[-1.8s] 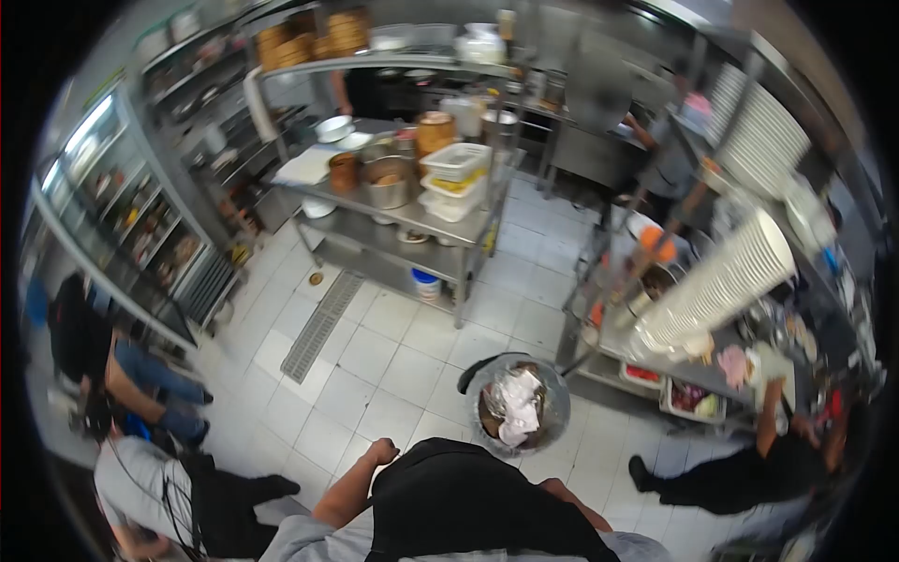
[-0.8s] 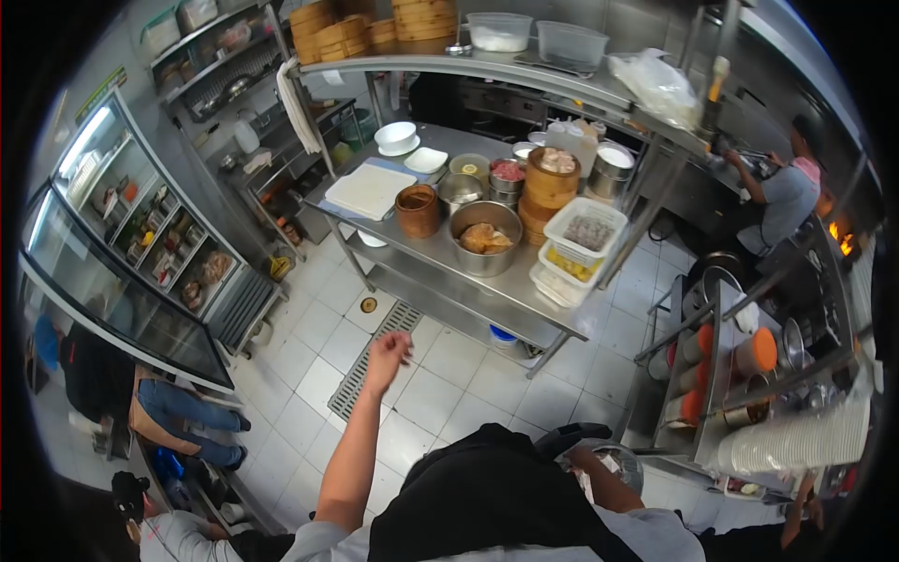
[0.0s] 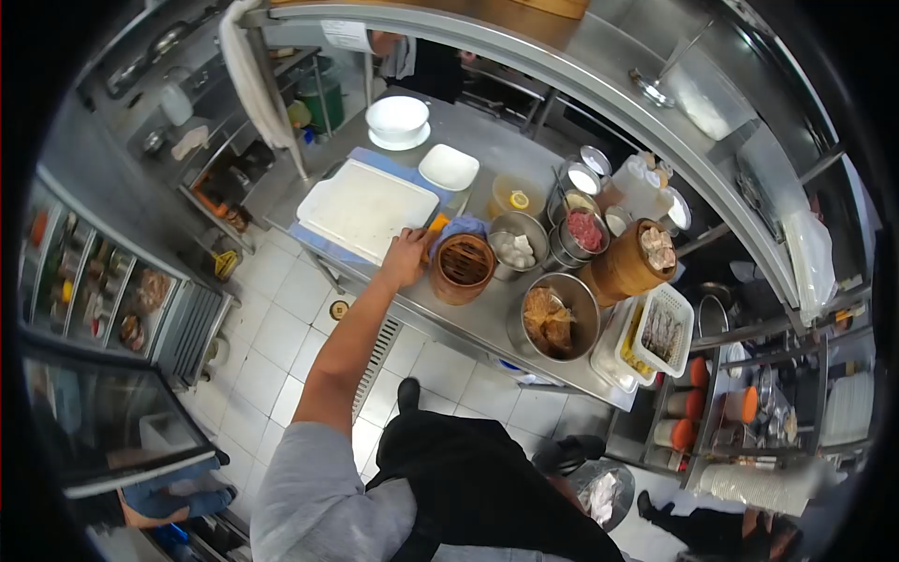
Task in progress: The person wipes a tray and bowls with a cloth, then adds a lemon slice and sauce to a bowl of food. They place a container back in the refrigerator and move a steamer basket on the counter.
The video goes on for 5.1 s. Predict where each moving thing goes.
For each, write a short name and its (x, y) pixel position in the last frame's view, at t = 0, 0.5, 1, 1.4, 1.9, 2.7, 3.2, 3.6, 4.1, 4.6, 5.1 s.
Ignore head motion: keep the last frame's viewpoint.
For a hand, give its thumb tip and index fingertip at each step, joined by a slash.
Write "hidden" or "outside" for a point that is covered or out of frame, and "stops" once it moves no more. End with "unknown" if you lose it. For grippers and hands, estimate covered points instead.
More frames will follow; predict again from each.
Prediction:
blue cloth: (461, 228) (461, 228) (461, 228) (469, 232) (440, 181) (464, 131) (449, 113) (441, 133) (423, 179) (385, 288) (485, 310)
white towel with red stripe: (253, 77) (253, 77) (253, 77) (253, 77) (253, 77) (253, 77) (317, 24) (316, 23) (254, 54) (253, 47) (256, 75)
left hand: (417, 261)/(434, 228) (420, 266)/(429, 247) (440, 224)/(460, 209) (466, 228)/(474, 224) (446, 178)/(456, 166) (273, 83)/(246, 68) (292, 91)/(281, 78) (290, 90)/(278, 74) (290, 77)/(286, 88) (291, 78)/(292, 79) (267, 127)/(244, 117)
right hand: (543, 474)/(541, 472) (509, 440)/(507, 439) (510, 371)/(504, 365) (436, 313)/(436, 294) (460, 196)/(464, 192) (475, 119)/(479, 119) (431, 91)/(435, 91) (428, 83)/(431, 83) (490, 85)/(488, 84) (410, 310)/(427, 278) (457, 333)/(485, 326)

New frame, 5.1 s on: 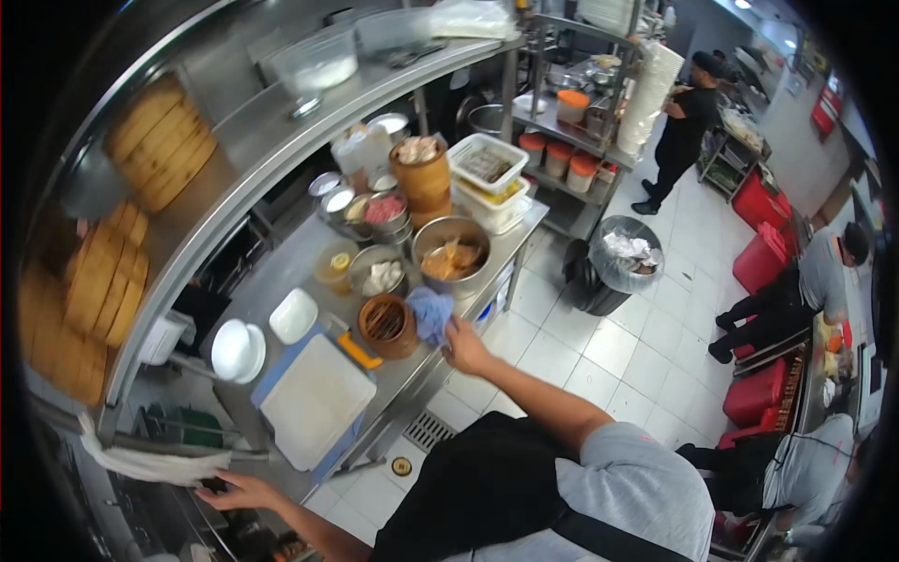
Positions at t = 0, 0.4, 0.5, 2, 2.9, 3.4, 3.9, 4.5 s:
left hand: (213, 464)/(197, 485) (504, 374)/(490, 349) (516, 360)/(504, 338) (625, 287)/(620, 281) (631, 312)/(621, 315) (659, 234)/(653, 238) (665, 158)/(664, 163) (640, 113)/(638, 115)
right hand: (444, 345)/(444, 319) (548, 402)/(542, 389) (581, 390)/(581, 383) (641, 430)/(642, 426) (702, 278)/(698, 279) (732, 289)/(730, 292) (726, 235)/(724, 238) (716, 219)/(714, 222)

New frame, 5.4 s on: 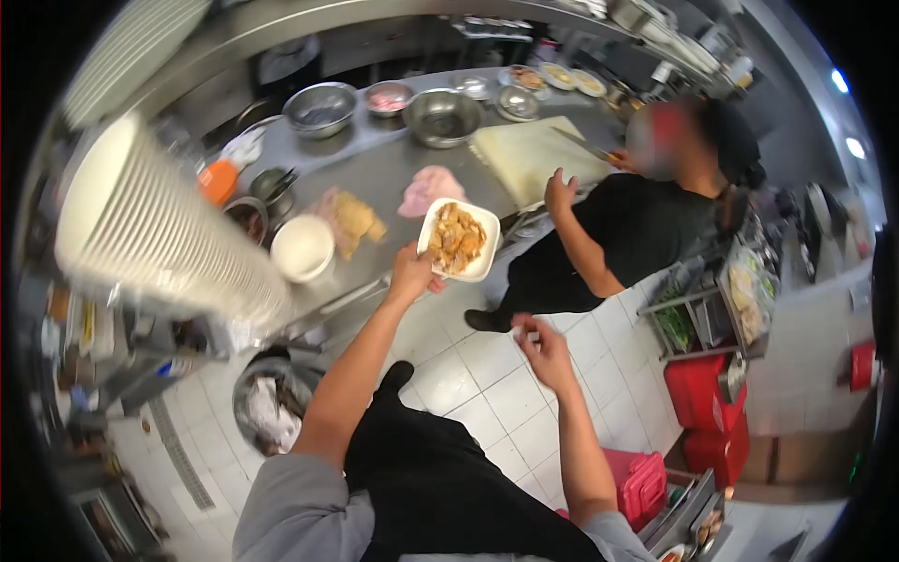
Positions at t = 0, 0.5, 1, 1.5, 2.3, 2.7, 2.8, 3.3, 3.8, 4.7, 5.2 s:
square white bowl of chicken: (458, 239) (319, 485) outside (152, 538) (90, 475) (63, 417) (62, 407) (60, 386) stops
lemon slice: hidden hidden hidden hidden (61, 324) (61, 324) (67, 317) (68, 317) (68, 318) hidden (53, 390)
left hand: (433, 247)/(435, 248) (301, 493)/(308, 483) outside (165, 548)/(165, 539) (95, 489)/(98, 485) (66, 429)/(69, 426) (65, 421)/(67, 417) (59, 395)/(64, 394) (52, 404)/(56, 401) unknown
right hand: (518, 334)/(519, 319) (320, 459)/(292, 460) (203, 549)/(196, 547) (141, 523)/(136, 519) (55, 397)/(54, 388) (59, 320)/(60, 310) (67, 318)/(69, 306) (79, 309)/(82, 301) (67, 317)/(70, 308) unknown

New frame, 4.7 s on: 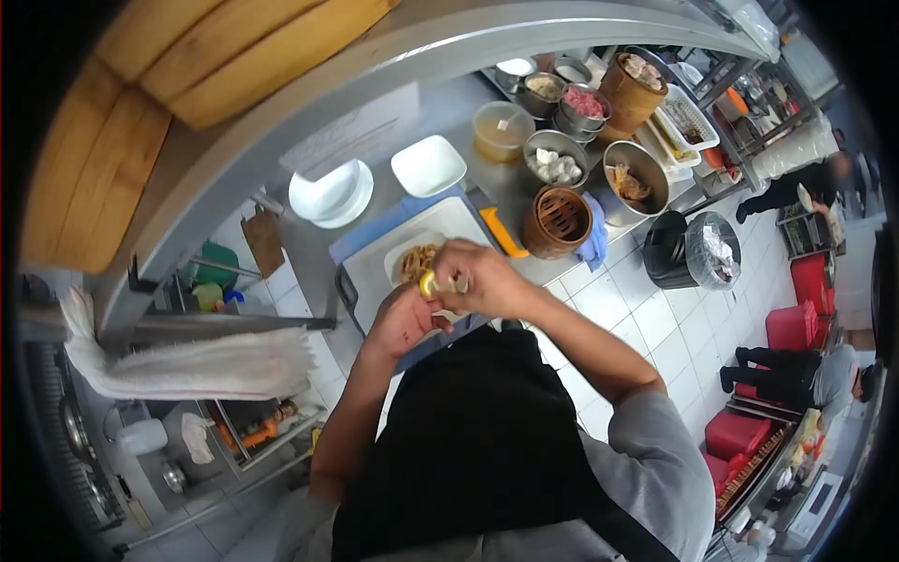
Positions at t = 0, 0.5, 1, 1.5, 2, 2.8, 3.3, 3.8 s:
clear tub of yellow sauce: (501, 133) (501, 133) (501, 133) (501, 133) (508, 131) (468, 224) (476, 324) (492, 295)
clear round plastic lid: (503, 124) (503, 124) (503, 124) (503, 124) (509, 122) (459, 209) (485, 327) (318, 256)
left hand: (421, 277)/(446, 276) (413, 266)/(412, 254) (416, 250)/(415, 241) (490, 160)/(497, 141) (498, 145)/(505, 138) (462, 267)/(466, 250) (461, 370)/(473, 348) (290, 272)/(288, 282)
right hand: (447, 292)/(453, 275) (441, 287)/(445, 282) (435, 287)/(440, 271) (483, 290)/(476, 273) (497, 221)/(485, 218) (502, 221)/(464, 196) (519, 317)/(480, 292) (556, 299)/(506, 263)

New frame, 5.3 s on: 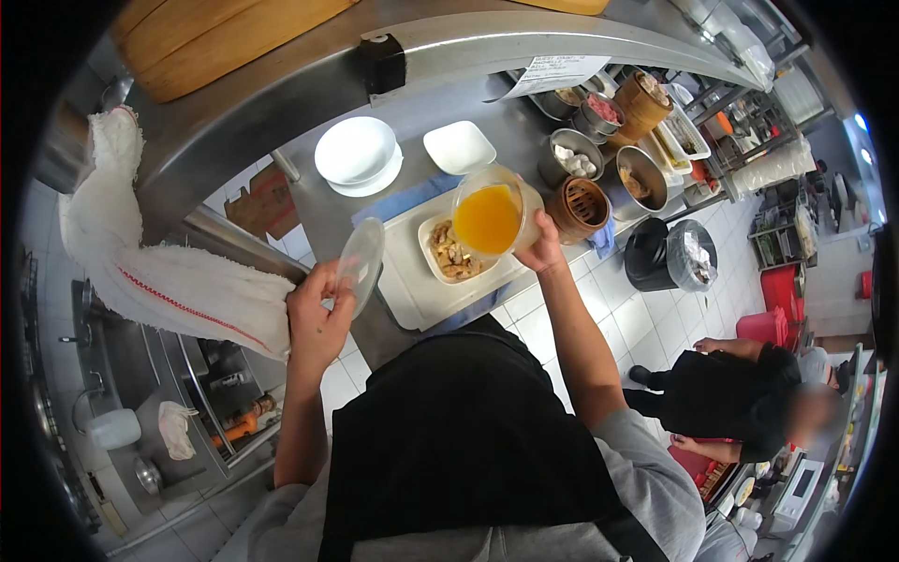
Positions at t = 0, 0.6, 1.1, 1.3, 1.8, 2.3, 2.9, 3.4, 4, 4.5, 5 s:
clear tub of yellow sauce: (494, 212) (492, 214) (513, 223) (512, 227) (509, 236) (515, 206) (506, 199) (538, 229) (538, 248) (530, 287) (600, 327)
clear round plastic lid: (360, 267) (358, 268) (360, 269) (359, 269) (359, 271) (358, 269) (362, 243) (560, 230) (552, 248) (541, 289) (612, 331)
left hand: (346, 282)/(351, 259) (345, 281)/(350, 259) (346, 282)/(352, 261) (345, 282)/(350, 262) (345, 283)/(349, 261) (346, 281)/(351, 262) (352, 269)/(352, 255) (536, 275)/(530, 264) (510, 240)/(509, 196) (513, 286)/(516, 264) (584, 338)/(580, 308)
right hand: (542, 209)/(512, 175) (540, 209)/(510, 174) (561, 221)/(533, 185) unknown

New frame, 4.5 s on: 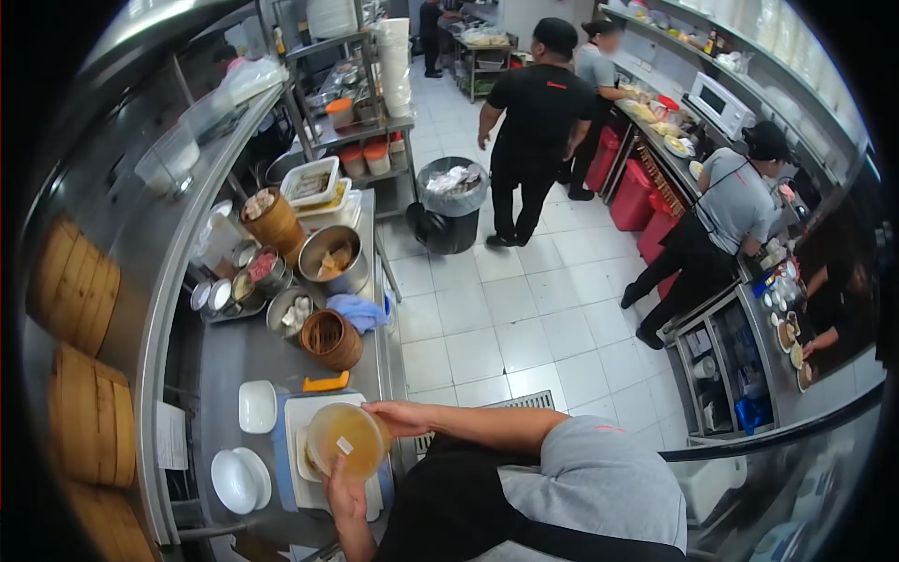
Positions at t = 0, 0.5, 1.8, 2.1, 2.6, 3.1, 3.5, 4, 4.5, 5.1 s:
clear tub of yellow sauce: (348, 441) (407, 391) (493, 531) outside hidden hidden hidden hidden hidden hidden
clear round plastic lid: (346, 441) (406, 391) (491, 533) outside hidden hidden hidden hidden hidden hidden
left hand: (342, 455)/(333, 437) (408, 411)/(391, 394) (542, 525)/outside outside unknown
right hand: (366, 398)/(347, 416) (423, 372)/(408, 366) (446, 515)/(449, 522) outside unknown

